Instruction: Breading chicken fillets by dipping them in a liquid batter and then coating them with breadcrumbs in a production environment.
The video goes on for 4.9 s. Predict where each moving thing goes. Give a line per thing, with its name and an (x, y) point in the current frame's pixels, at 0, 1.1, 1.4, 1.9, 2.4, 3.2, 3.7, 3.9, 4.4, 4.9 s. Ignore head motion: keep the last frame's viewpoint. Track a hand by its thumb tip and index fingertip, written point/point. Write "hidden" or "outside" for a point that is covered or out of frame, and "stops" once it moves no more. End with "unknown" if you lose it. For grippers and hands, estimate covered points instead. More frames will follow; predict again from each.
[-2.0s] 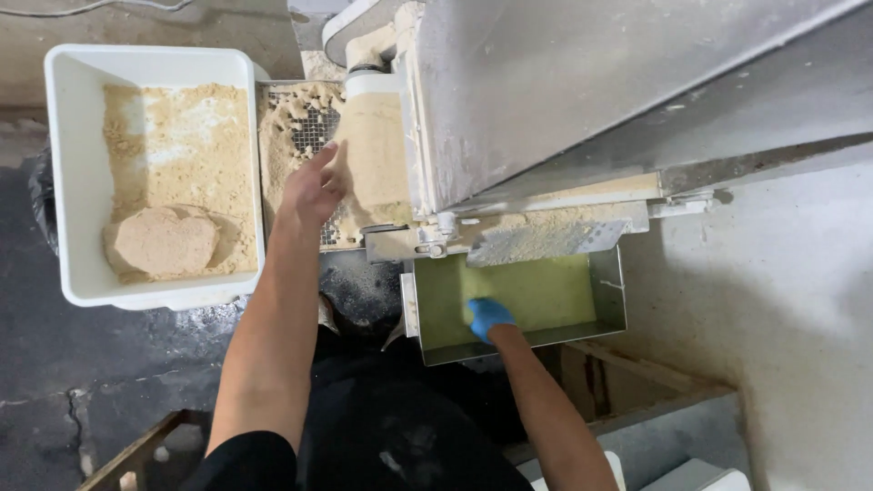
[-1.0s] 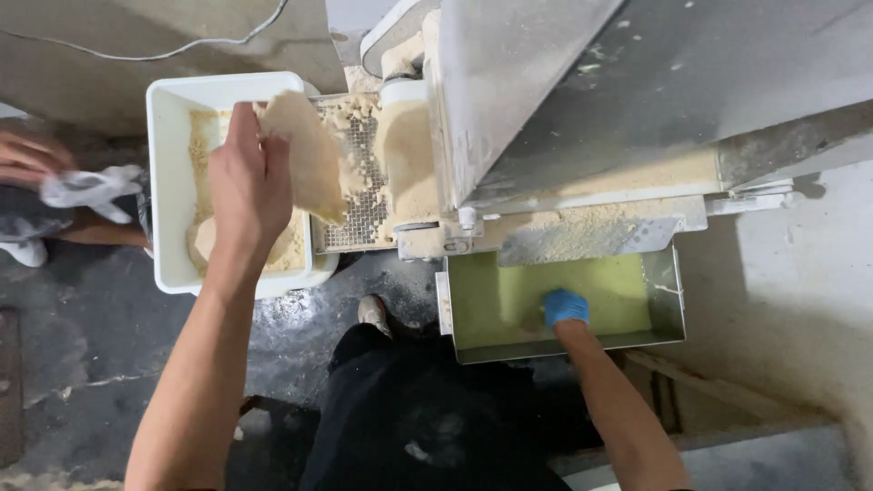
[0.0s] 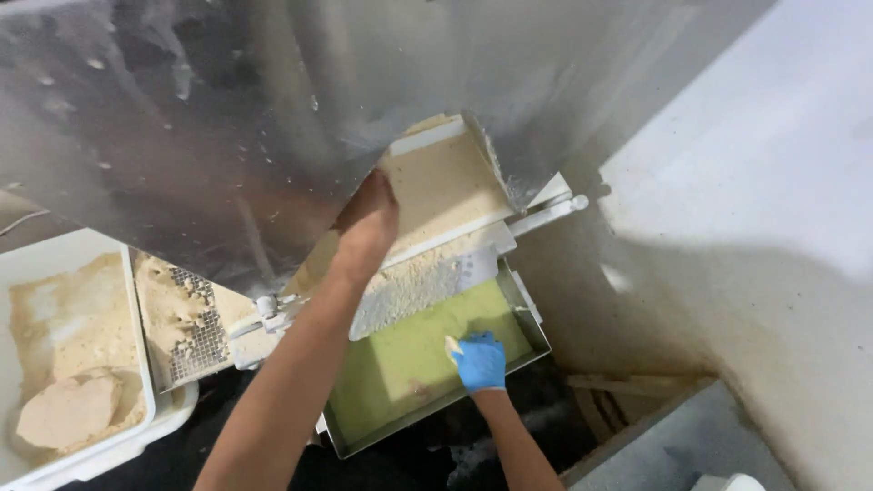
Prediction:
broad chicken fillet: hidden hidden hidden hidden hidden (187, 293) (132, 263) (50, 284) (50, 410) (50, 410)
long chicken fillet: (454, 351) (430, 331) (417, 207) (363, 216) stops
left hand: (395, 193)/(384, 170) (309, 406)/(308, 371) (270, 406)/(271, 369) (220, 420)/(214, 380) (208, 303)/(209, 301) (174, 283)/(179, 284) (79, 248)/(83, 239) outside/(3, 266) (42, 361)/(29, 348) (217, 300)/(216, 298)
right hand: (451, 346)/(460, 352) (456, 309)/(453, 305) (465, 191)/(476, 199) (353, 293)/(350, 282) (406, 402)/(401, 386) (425, 370)/(433, 377) (429, 358)/(431, 367) (427, 363)/(434, 368) (426, 380)/(439, 366) (415, 383)/(423, 364)

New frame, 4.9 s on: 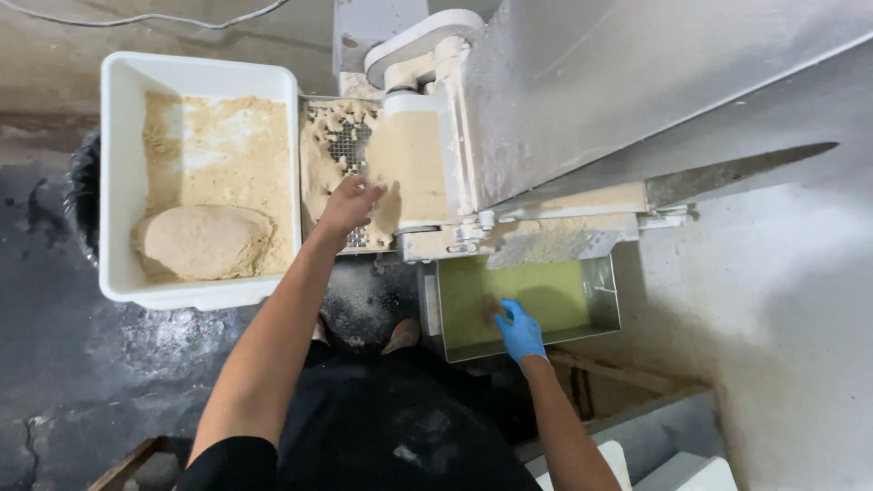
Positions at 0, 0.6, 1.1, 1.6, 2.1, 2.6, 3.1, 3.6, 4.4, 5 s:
long chicken fillet: (391, 170) (401, 161) (368, 130) (201, 129) (120, 201) (212, 232) (211, 230) (344, 246) (608, 273) (588, 181)
left hand: (386, 187)/(365, 182) (387, 175)/(367, 169) (334, 116)/(336, 104) (162, 107)/(162, 92) (75, 201)/(97, 181) (184, 231)/(166, 220) (208, 258)/(200, 246) (323, 235)/(304, 257) (595, 253)/(589, 245) (566, 133)/(537, 140)
right hand: (494, 317)/(500, 303) (472, 306)/(470, 290) (414, 272)/(411, 261) (416, 277)/(406, 262) (424, 286)/(416, 277) (433, 307)/(424, 297) (446, 314)/(439, 303) (468, 315)/(461, 305) (604, 251)/(594, 254) (604, 182)/(610, 170)

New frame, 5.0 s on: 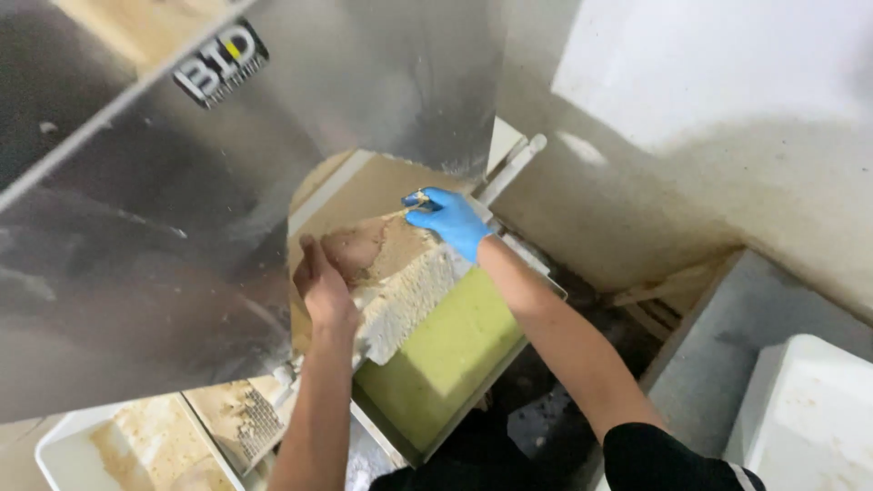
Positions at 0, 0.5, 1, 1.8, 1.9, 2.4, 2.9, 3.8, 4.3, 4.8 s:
long chicken fillet: (368, 250) (347, 240) (333, 255) hidden hidden hidden hidden (237, 365) (135, 421) outside
small chicken fillet: hidden hidden hidden (455, 359) (458, 357) (454, 360) (435, 355) hidden hidden hidden
left hand: (305, 242)/(315, 248) (367, 255)/(334, 245) (400, 396)/(397, 373) outside outside (207, 389)/(190, 377) (231, 341)/(203, 342) (204, 383)/(203, 383) (63, 460)/(76, 447) outside
right hand: (401, 221)/(402, 203) (367, 240)/(362, 215) (450, 383)/(436, 343) (459, 367)/(473, 363) (471, 357)/(475, 356) (449, 346)/(450, 345) (437, 341)/(436, 335) (416, 293)/(417, 282) (428, 356)/(432, 347) (427, 374)/(432, 364)

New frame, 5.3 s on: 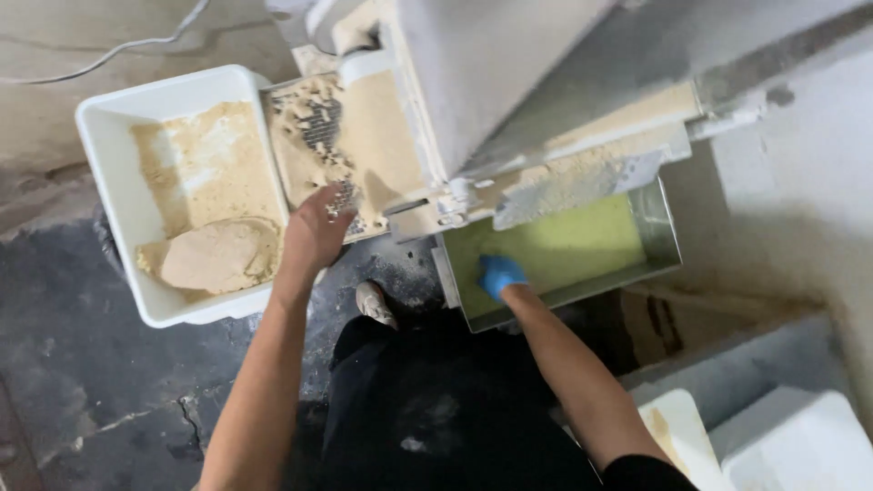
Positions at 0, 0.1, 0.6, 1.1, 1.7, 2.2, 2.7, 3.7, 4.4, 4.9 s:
small chicken fillet: hidden hidden hidden hidden (299, 113) (272, 155) (323, 245) (555, 97) (555, 97) hidden
oval chicken fillet: hidden hidden (483, 254) (535, 260) (546, 257) (608, 129) hidden hidden hidden hidden
left hand: (357, 214)/(348, 194) (371, 196)/(348, 171) (352, 150)/(350, 140) (362, 173)/(368, 150) (331, 123)/(311, 124) (287, 150)/(269, 148) (369, 261)/(358, 243) (644, 289)/(656, 234) (353, 151)/(337, 148) (318, 145)/(321, 146)
right hand: (478, 275)/(481, 262) (481, 266)/(480, 263) (500, 259)/(505, 264) (560, 269)/(573, 266) (584, 248)/(575, 241) (664, 126)/(665, 113) (502, 195)/(498, 191) (526, 187)/(518, 160) (511, 266)/(516, 241) (503, 289)/(506, 286)

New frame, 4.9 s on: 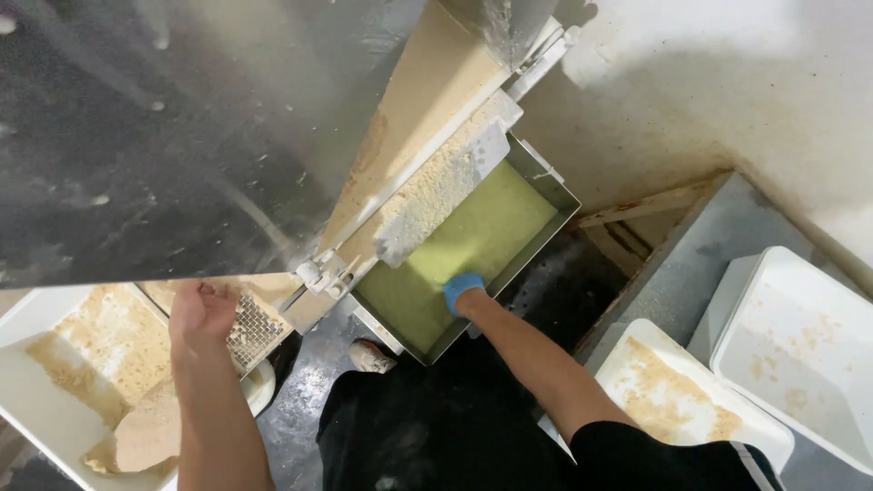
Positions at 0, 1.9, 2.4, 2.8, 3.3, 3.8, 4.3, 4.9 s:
small chicken fillet: hidden hidden hidden (252, 249) (167, 318) (153, 429) stops
oval chicken fillet: hidden (257, 137) (363, 113) hidden hidden hidden hidden hidden
small round chicken fillet: hidden (449, 279) (449, 281) (445, 288) (448, 291) (449, 275) (449, 265) (383, 139)
left hand: (199, 274)/(204, 272) (347, 117)/(347, 124) (320, 318)/(317, 327) (200, 265)/(226, 269) (142, 342)/(134, 330) (224, 381)/(193, 365) (231, 281)/(206, 269) (231, 251)/(229, 238)
right hand: (450, 299)/(453, 295) (445, 288)/(448, 288) (457, 297)/(455, 285) (451, 290)/(463, 285) (459, 285)/(467, 275) (465, 271)/(473, 260) (465, 245)/(464, 243) (381, 195)/(366, 183)

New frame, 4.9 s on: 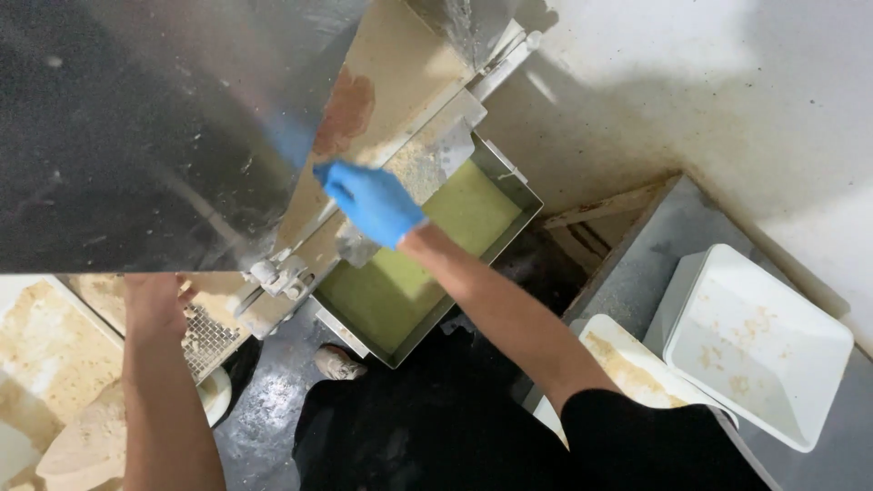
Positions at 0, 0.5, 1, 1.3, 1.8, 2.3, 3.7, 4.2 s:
oval chicken fillet: hidden hidden (132, 268) (65, 275) (72, 430) (99, 432) stops
small round chicken fillet: (342, 112) (342, 112) hidden hidden hidden hidden outside (344, 301)
left hand: (170, 246)/(169, 232) (145, 266)/(148, 262) (70, 283)/(71, 279) outside (31, 447)/(20, 432) (160, 292)/(124, 286) (25, 301)/(6, 284) (326, 300)/(328, 290)
right hand: (338, 188)/(321, 175) (423, 287)/(426, 288) (447, 256)/(448, 262) (451, 251)/(452, 254) (435, 267)/(445, 259) (426, 259)/(436, 260) (437, 266)/(438, 261) (431, 259)/(435, 257)

